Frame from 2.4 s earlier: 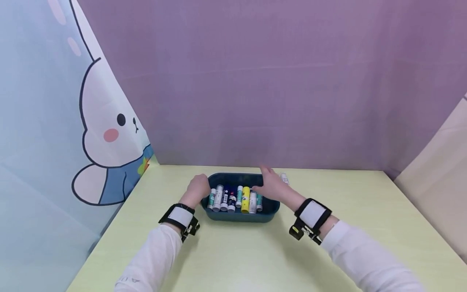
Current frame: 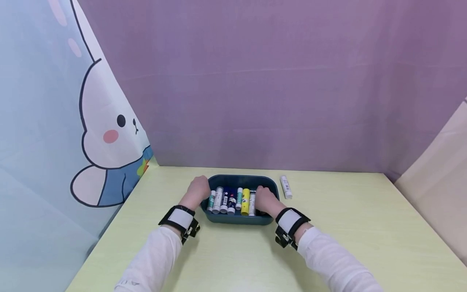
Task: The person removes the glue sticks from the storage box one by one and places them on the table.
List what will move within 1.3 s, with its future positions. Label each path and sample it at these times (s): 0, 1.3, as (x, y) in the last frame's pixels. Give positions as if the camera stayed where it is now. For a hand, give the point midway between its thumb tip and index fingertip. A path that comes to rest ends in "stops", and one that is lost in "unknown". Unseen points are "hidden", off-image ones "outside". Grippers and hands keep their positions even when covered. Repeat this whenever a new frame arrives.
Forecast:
right hand: (256, 195) (267, 169)

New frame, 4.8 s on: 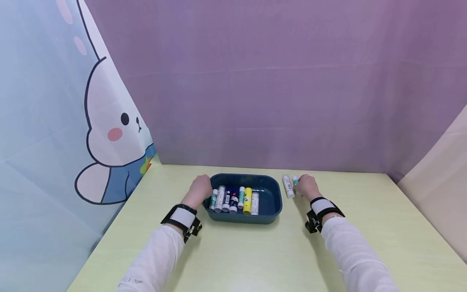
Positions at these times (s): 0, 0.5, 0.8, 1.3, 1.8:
right hand: (297, 186) (297, 188) (297, 188) (299, 177) (294, 153)

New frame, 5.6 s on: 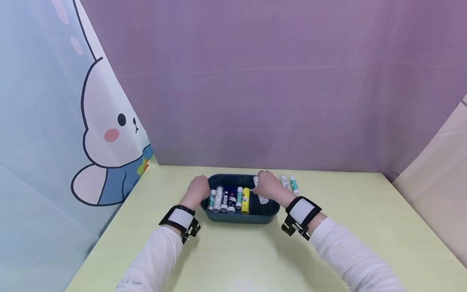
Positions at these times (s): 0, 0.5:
white glue stick: (260, 190) (269, 179)
right hand: (254, 184) (264, 175)

